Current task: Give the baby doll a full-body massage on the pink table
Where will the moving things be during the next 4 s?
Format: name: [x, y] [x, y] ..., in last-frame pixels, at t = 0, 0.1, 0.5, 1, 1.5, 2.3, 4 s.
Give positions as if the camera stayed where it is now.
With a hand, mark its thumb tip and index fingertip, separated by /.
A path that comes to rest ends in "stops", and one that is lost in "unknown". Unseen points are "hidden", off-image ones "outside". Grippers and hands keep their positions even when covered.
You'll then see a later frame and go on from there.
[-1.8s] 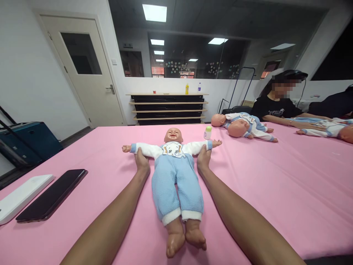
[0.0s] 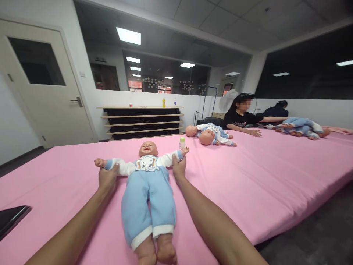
baby doll in blue and white elephant outfit: [148, 181] [148, 180] [141, 186] [143, 183] stops
right hand: [175, 156]/[181, 153] [175, 157]/[179, 154] [167, 158]/[175, 153] [161, 148]/[167, 136] [155, 156]/[158, 155] [170, 170]/[173, 168] [163, 141]/[166, 143]

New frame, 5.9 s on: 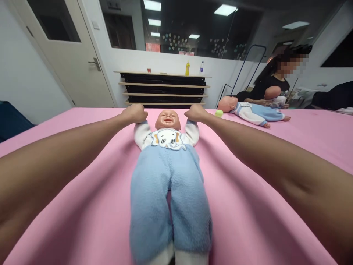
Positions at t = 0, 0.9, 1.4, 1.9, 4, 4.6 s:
baby doll in blue and white elephant outfit: [169, 162] [169, 168] [167, 164] [167, 161] [165, 160] [182, 193]
left hand: [147, 113]/[140, 115] [124, 157]/[119, 159] [155, 124]/[148, 125] [150, 121]/[146, 123] [109, 140]/[102, 147] outside
right hand: [188, 116]/[191, 118] [221, 152]/[221, 153] [186, 121]/[187, 121] [185, 123]/[187, 124] [224, 136]/[223, 139] outside

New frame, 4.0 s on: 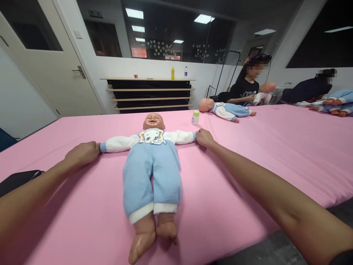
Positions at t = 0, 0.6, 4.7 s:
baby doll in blue and white elephant outfit: [152, 155] [155, 165] [157, 152]
left hand: [102, 142]/[96, 149] [154, 235]/[166, 210] [122, 160]/[118, 158]
right hand: [198, 130]/[199, 133] [159, 228]/[153, 215] [172, 120]/[174, 117]

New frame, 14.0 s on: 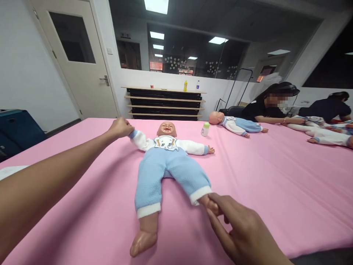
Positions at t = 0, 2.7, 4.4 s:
left hand: [134, 134]/[130, 134] [126, 135]/[118, 131] [151, 142]/[147, 140]
right hand: [212, 210]/[206, 202] [209, 223]/[208, 223] unknown

